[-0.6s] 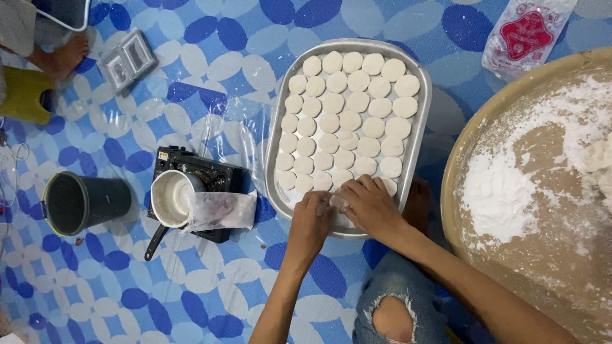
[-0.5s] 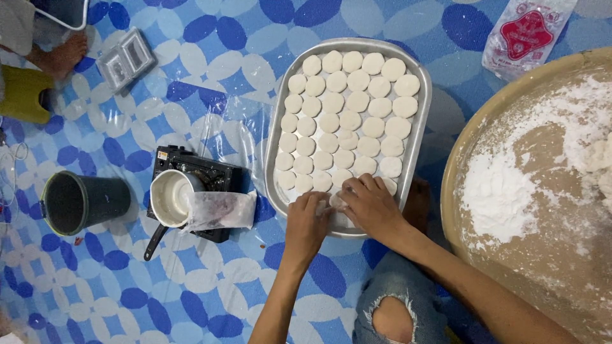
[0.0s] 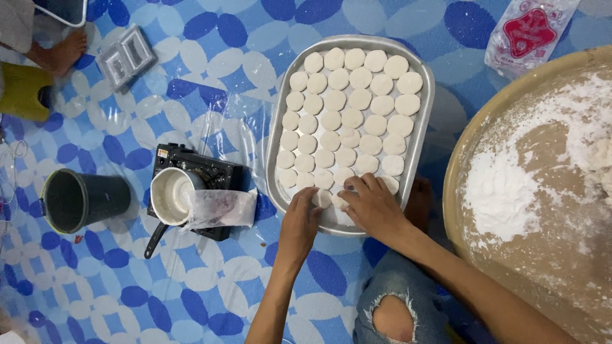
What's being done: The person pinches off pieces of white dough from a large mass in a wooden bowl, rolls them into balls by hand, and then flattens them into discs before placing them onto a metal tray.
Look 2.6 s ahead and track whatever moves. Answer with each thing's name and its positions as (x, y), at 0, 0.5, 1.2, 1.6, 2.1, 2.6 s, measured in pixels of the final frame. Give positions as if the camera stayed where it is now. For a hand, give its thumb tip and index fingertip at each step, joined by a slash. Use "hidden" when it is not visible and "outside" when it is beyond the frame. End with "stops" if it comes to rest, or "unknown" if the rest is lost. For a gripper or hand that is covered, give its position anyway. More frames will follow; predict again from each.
white dough disc: (322, 199) (322, 199) (389, 206) stops
white dough disc: (340, 202) (340, 204) (395, 214) hidden hidden hidden
left hand: (320, 208)/(316, 190) (318, 208)/(314, 194) (378, 181)/(384, 173) (579, 207)/(593, 216) (601, 203)/(609, 208) outside
right hand: (343, 207)/(342, 198) (342, 207)/(341, 200) (514, 209)/(519, 198) outside outside outside

